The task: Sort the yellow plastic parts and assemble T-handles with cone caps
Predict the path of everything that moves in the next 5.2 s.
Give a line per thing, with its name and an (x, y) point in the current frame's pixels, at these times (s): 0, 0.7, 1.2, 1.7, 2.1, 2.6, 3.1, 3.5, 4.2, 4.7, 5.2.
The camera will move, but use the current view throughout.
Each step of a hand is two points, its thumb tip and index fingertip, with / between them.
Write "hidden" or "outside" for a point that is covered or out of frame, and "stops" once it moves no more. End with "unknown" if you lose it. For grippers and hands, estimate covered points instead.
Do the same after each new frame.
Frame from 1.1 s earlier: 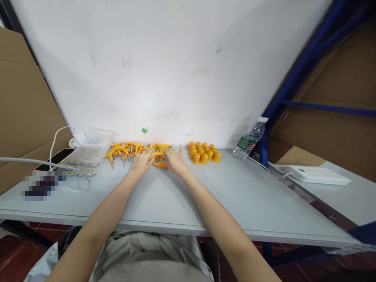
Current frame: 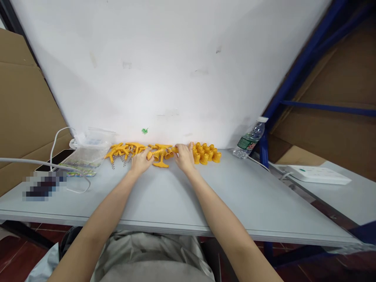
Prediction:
yellow T-handle corkscrew: (153, 154) (136, 147) (129, 145) (132, 142) (135, 141) (137, 142) (134, 143) stops
yellow cone cap: (175, 150) (211, 144) (218, 156) stops
yellow T-handle corkscrew: hidden hidden hidden hidden hidden hidden hidden hidden (151, 148) (152, 136) (164, 145)
left hand: (151, 156)/(150, 150) (139, 152)/(142, 148) (134, 148)/(135, 143) unknown
right hand: (175, 151)/(172, 149) (207, 145)/(211, 139) (215, 156)/(219, 155) (213, 155)/(218, 154) (205, 153)/(209, 147) (202, 152)/(204, 146) (200, 153)/(201, 146) (200, 153)/(201, 146) (198, 152)/(198, 146) (195, 151)/(194, 145) (163, 150)/(157, 154)

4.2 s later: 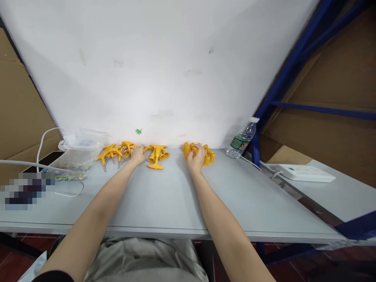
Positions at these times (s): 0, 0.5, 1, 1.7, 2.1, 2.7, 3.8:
yellow T-handle corkscrew: (145, 149) (146, 137) (158, 145) (151, 144) (149, 154) stops
yellow cone cap: hidden hidden (150, 156) (155, 158) (157, 159) (160, 157) (160, 157)
left hand: (144, 152)/(145, 149) (140, 144)/(146, 139) (152, 153)/(155, 147) (158, 161)/(159, 150) (144, 155)/(148, 149) (147, 158)/(151, 152) (147, 161)/(148, 153)
right hand: (192, 152)/(192, 146) (189, 151)/(188, 146) (156, 151)/(151, 155) (156, 152)/(154, 151) (152, 159)/(151, 155) (162, 159)/(158, 156) (163, 158)/(159, 155)

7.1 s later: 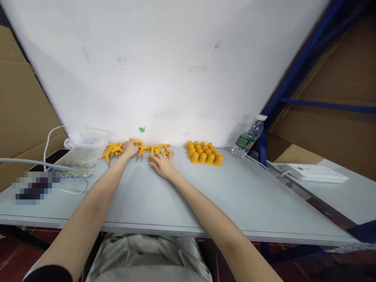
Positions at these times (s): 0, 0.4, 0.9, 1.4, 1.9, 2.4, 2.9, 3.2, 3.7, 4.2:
yellow T-handle corkscrew: (152, 148) (152, 148) (150, 148) (151, 147) (147, 143) (146, 152) (149, 154) (149, 156) stops
yellow cone cap: (152, 157) (150, 157) (150, 156) (142, 153) (149, 154) (157, 154) (160, 154) stops
left hand: (136, 148)/(138, 145) (137, 146)/(140, 143) (141, 153)/(146, 150) (143, 155)/(147, 149) (149, 153)/(150, 144) (142, 154)/(146, 146) (147, 156)/(149, 149) (146, 157)/(149, 150) stops
right hand: (152, 163)/(149, 156) (148, 159)/(147, 156) (151, 155)/(149, 154) (165, 148)/(164, 144) (164, 150)/(161, 148) (162, 152)/(156, 153) (160, 157)/(158, 153) stops

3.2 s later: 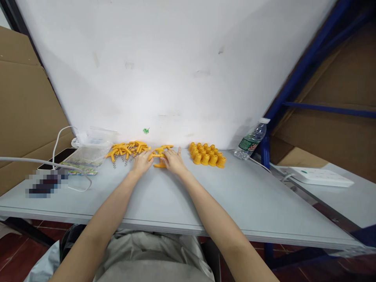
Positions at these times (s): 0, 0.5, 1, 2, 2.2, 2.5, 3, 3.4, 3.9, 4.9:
yellow T-handle corkscrew: (153, 156) (154, 156) (153, 157) (153, 156) (150, 153) (142, 151) (135, 145) (136, 145) stops
yellow cone cap: (163, 156) (163, 156) (164, 155) (168, 153) (180, 148) (198, 163) stops
left hand: (151, 157)/(153, 150) (152, 158)/(155, 152) (152, 159)/(155, 153) (151, 157)/(152, 152) (149, 155)/(149, 151) (143, 155)/(145, 151) (139, 151)/(138, 144) (140, 154)/(141, 147) (149, 155)/(150, 151) (152, 166)/(151, 164)
right hand: (162, 158)/(160, 155) (162, 158)/(160, 155) (164, 158)/(161, 155) (171, 154)/(168, 153) (180, 150)/(179, 149) (198, 159)/(200, 158) (194, 160)/(199, 156) (173, 158)/(172, 156) (159, 168)/(154, 163) (165, 168)/(157, 160)

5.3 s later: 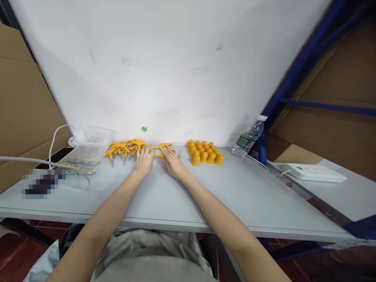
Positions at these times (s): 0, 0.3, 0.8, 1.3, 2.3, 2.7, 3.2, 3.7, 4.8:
yellow T-handle corkscrew: (156, 154) (157, 152) (154, 157) (156, 155) (154, 157) (155, 157) (154, 156) (153, 154) (139, 148)
yellow cone cap: (164, 155) (167, 154) (166, 156) (167, 156) (167, 156) (167, 157) (170, 156) (175, 152) (204, 162)
left hand: (152, 156)/(156, 153) (155, 154)/(157, 149) (154, 159)/(156, 155) (154, 156)/(158, 152) (155, 160)/(156, 154) (152, 159)/(156, 153) (153, 158)/(156, 152) (152, 156)/(153, 150) (147, 152)/(140, 142)
right hand: (165, 160)/(159, 152) (168, 156)/(164, 152) (168, 156)/(163, 156) (168, 158)/(163, 153) (170, 156)/(165, 153) (169, 159)/(164, 154) (171, 157)/(168, 155) (173, 153)/(173, 151) (203, 157)/(205, 155)

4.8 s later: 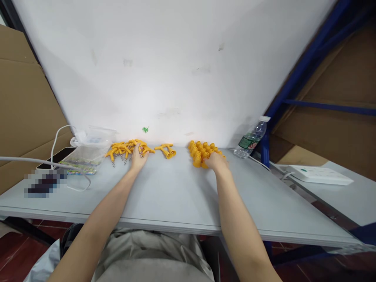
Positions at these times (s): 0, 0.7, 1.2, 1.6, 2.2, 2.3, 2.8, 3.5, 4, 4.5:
yellow T-handle corkscrew: (161, 149) (161, 149) (162, 154) (164, 149) (161, 153) (158, 153) (156, 158) stops
left hand: (147, 152)/(141, 143) (145, 156)/(143, 146) (145, 156)/(144, 147) (144, 157)/(149, 155) (157, 158)/(158, 147) (155, 157)/(158, 149) (154, 159)/(156, 154) (155, 163)/(156, 159) stops
right hand: (204, 158)/(207, 156) (166, 162)/(164, 157) (172, 162)/(172, 157) (174, 158)/(173, 153) (171, 158)/(167, 151) (170, 158)/(165, 152) (167, 160)/(165, 156) (168, 160)/(166, 160) stops

